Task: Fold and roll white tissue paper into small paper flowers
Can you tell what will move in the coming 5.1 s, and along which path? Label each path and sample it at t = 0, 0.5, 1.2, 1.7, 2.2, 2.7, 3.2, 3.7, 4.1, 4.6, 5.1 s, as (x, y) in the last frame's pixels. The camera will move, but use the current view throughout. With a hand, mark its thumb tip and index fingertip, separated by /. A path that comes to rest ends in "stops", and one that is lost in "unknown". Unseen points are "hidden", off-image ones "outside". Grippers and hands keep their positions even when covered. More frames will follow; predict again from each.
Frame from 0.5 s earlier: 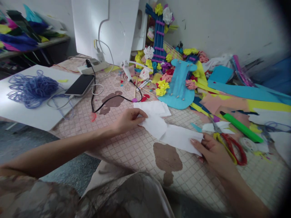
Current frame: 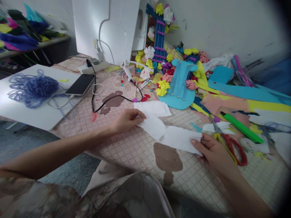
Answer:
creased white tissue sheet: (169, 134) (168, 134) (167, 132) (166, 132) (163, 132) (163, 132) (171, 129) (171, 127) (174, 133) (164, 130) (163, 135)
left hand: (144, 121)/(145, 120) (143, 122)/(144, 121) (142, 119)/(142, 119) (142, 120)/(141, 120) (147, 114)/(147, 108) (168, 120)/(159, 122) (165, 120)/(164, 120) (169, 120)/(166, 122) (171, 119)/(166, 120) (171, 115)/(165, 115) (168, 120)/(166, 120)
right hand: (191, 140)/(189, 136) (191, 140)/(188, 136) (194, 138)/(190, 136) (193, 138)/(192, 140) (197, 132)/(199, 136) (168, 126)/(171, 128) (172, 122)/(173, 124) (172, 121)/(173, 123) (173, 120)/(174, 122) (172, 120)/(173, 119) (171, 119)/(171, 121)

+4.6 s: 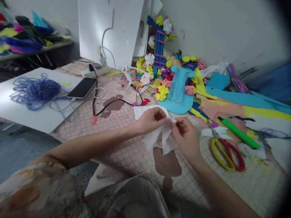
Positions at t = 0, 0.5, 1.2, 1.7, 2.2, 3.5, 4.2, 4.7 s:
creased white tissue sheet: (164, 134) (162, 139) (161, 138) (161, 140) (162, 140) (162, 134) stops
left hand: (170, 120)/(165, 120) (167, 124)/(166, 124) (168, 124)/(163, 125) (166, 126)/(163, 128) (167, 125)/(163, 127) (165, 121)/(162, 123) (165, 123)/(162, 125) (168, 122)/(162, 126)
right hand: (171, 124)/(172, 124) (170, 124)/(170, 125) (168, 126)/(168, 127) (167, 125)/(168, 128) stops

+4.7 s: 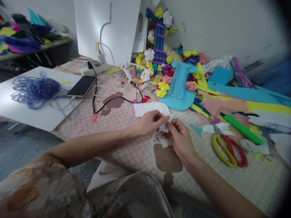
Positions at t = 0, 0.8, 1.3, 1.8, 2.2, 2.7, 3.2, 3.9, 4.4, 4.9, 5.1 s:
creased white tissue sheet: (162, 131) (164, 128) (164, 128) (163, 129) (163, 129) (162, 133) (162, 126) (188, 120) (172, 128) (173, 125) (187, 120)
left hand: (169, 118)/(162, 122) (167, 117)/(161, 121) (167, 116)/(161, 120) (167, 115)/(160, 120) (166, 122)/(162, 117) (162, 124)/(167, 121) (161, 117)/(163, 111) (178, 108)/(179, 104) (168, 114)/(170, 109) (172, 116)/(164, 115) (182, 112)/(178, 112)
right hand: (166, 122)/(168, 126) (168, 122)/(168, 126) (169, 121)/(169, 125) (170, 121)/(170, 124) (169, 123)/(170, 126) (167, 123)/(169, 126) (170, 123)/(171, 126) (212, 117)/(212, 118) (193, 116)/(193, 118) (185, 126)/(184, 117) (188, 120)/(188, 110)

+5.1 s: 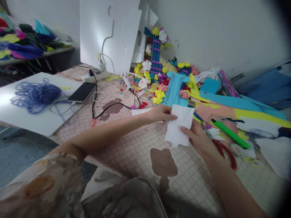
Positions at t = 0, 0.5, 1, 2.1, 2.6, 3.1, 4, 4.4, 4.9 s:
creased white tissue sheet: (179, 125) (180, 126) (177, 117) stops
folded white tissue strip: (141, 111) (141, 111) (150, 119) (158, 120) (153, 125) (157, 126) (170, 117) (156, 127) (159, 125)
left hand: (176, 118)/(172, 118) (152, 112)/(153, 112) (150, 116)/(154, 116) (157, 118)/(156, 117) (164, 121)/(159, 123) (162, 120)/(159, 124) (161, 120)/(161, 118) (164, 119)/(159, 122) (164, 123)/(160, 124)
right hand: (181, 125)/(181, 116) (184, 119)/(184, 112) (163, 119)/(158, 120) (173, 118)/(177, 123) (164, 124)/(162, 129) (163, 125)/(163, 128) (187, 117)/(185, 114) (163, 125)/(163, 125) (163, 125)/(164, 126)

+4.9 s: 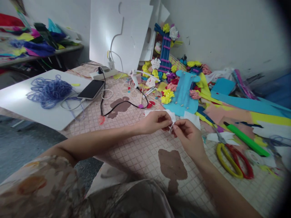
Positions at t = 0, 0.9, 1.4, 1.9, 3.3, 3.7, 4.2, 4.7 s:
folded white tissue strip: (172, 126) (173, 126) (173, 128) (173, 126) (175, 119) (178, 117) (175, 116) (174, 120)
right hand: (173, 126)/(174, 126) (175, 125)/(175, 126) (174, 126)/(175, 127) (176, 126)/(176, 125) (178, 124)/(179, 123) (178, 124)/(180, 123) (177, 124)/(178, 123) (174, 125)/(175, 125)

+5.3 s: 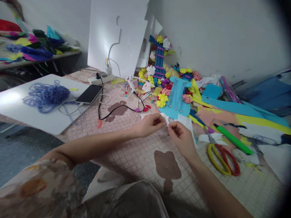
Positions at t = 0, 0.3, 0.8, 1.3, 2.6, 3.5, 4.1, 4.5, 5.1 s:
folded white tissue strip: (167, 123) (166, 126) (165, 127) (165, 126) (169, 118) (165, 130) (164, 128) (166, 126) (163, 128)
left hand: (166, 125)/(163, 126) (166, 126)/(163, 127) (165, 127)/(164, 128) (165, 125)/(163, 126) (167, 126)/(162, 127) (174, 120)/(165, 126) (170, 127)/(162, 127) (168, 124)/(161, 125) (168, 123)/(161, 124)
right hand: (168, 128)/(168, 130) (168, 128)/(168, 128) (168, 128)/(168, 128) (166, 129)/(167, 129) (168, 126)/(167, 124) (172, 126)/(171, 125) (166, 128)/(168, 129) (168, 126)/(169, 128) (165, 129)/(167, 131)

